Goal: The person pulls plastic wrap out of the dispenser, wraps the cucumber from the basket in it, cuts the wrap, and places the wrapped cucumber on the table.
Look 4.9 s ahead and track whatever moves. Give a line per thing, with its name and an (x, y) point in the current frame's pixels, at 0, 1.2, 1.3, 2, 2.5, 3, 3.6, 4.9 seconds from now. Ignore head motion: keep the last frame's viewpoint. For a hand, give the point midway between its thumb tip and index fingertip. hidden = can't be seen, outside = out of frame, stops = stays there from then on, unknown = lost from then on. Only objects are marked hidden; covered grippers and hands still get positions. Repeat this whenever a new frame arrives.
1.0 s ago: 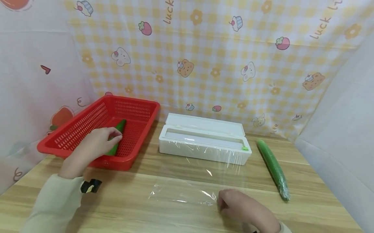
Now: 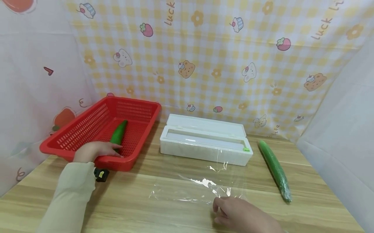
green cucumber: (117, 138) (128, 102) (136, 101) (200, 151) (206, 179) (205, 186) stops
clear plastic wrap sheet: (198, 183) (198, 182) (198, 182) (198, 183) (199, 187) (200, 180) (199, 180) (202, 176)
left hand: (117, 153) (122, 118) (127, 118) (174, 154) (187, 177) (186, 185) (186, 184) (184, 191)
right hand: (213, 222) (218, 218) (218, 218) (219, 220) (218, 220) (218, 217) (228, 205) (228, 196)

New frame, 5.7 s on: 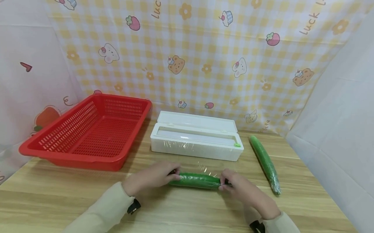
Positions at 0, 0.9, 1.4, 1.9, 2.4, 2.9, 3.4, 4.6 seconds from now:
green cucumber: (195, 181) (194, 177) (195, 177) (194, 176) (194, 174) (194, 172) (195, 173) (194, 167)
clear plastic wrap sheet: (195, 169) (195, 166) (196, 165) (195, 164) (195, 164) (195, 162) (195, 162) (195, 159)
left hand: (176, 179) (161, 171) (162, 170) (161, 170) (163, 167) (157, 155) (182, 174) (181, 164)
right hand: (219, 188) (221, 178) (222, 175) (211, 183) (209, 178) (207, 176) (207, 175) (208, 170)

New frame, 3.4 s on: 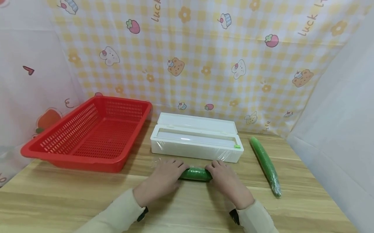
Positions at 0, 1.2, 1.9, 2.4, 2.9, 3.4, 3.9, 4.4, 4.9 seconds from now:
green cucumber: (195, 174) (194, 168) (194, 168) (194, 164) (194, 163) (194, 163) (194, 163) (193, 166) (193, 168)
left hand: (182, 175) (181, 166) (178, 168) (178, 165) (177, 165) (177, 164) (177, 164) (177, 167) (177, 169)
right hand: (207, 176) (207, 171) (209, 170) (210, 167) (210, 167) (209, 168) (207, 167) (206, 170) (206, 172)

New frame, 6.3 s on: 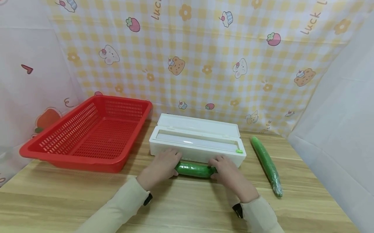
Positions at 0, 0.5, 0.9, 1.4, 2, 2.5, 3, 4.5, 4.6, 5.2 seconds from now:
small green cutter slider: (240, 151) (240, 151) (239, 152) (239, 151) (235, 150) (232, 150) (230, 150) (216, 148) (216, 148) (213, 146)
right hand: (209, 173) (233, 151) (237, 151) (237, 155) (234, 154) (233, 154) (231, 154) (224, 150) (221, 150) (210, 152)

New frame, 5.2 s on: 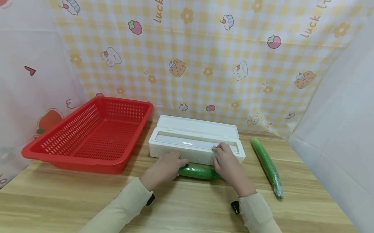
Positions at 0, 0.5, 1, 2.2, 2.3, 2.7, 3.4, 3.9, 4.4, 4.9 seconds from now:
green cucumber: (196, 172) (195, 171) (194, 171) hidden hidden hidden (191, 171) (195, 180) (193, 190) (192, 191)
clear plastic wrap sheet: (197, 165) (194, 165) (193, 166) hidden hidden hidden (191, 167) (195, 170) (194, 180) (195, 183)
small green cutter slider: (214, 148) hidden hidden (165, 142) (163, 142) (153, 140) stops
right hand: (211, 153) (198, 151) (192, 150) (168, 142) (167, 142) (157, 142) (191, 168) (210, 184) (209, 198) (212, 199)

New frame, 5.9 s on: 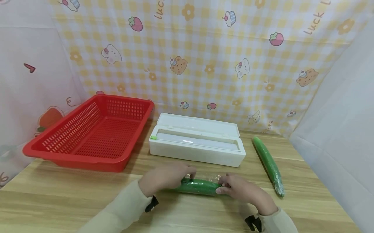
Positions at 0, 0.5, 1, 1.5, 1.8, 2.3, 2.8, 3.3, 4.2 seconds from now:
green cucumber: (195, 186) (196, 181) (196, 178) (197, 173) (197, 173) (199, 173) (219, 157) (231, 163) (233, 168)
clear plastic wrap sheet: (198, 183) (198, 181) (197, 177) (198, 173) (199, 172) (200, 173) (221, 155) (232, 161) (235, 166)
left hand: (183, 181) (182, 183) (186, 180) (184, 171) (186, 172) (186, 177) (208, 172) (217, 180) (226, 185)
right hand: (215, 193) (215, 181) (209, 184) (211, 174) (214, 176) (222, 174) (227, 151) (238, 147) (308, 131)

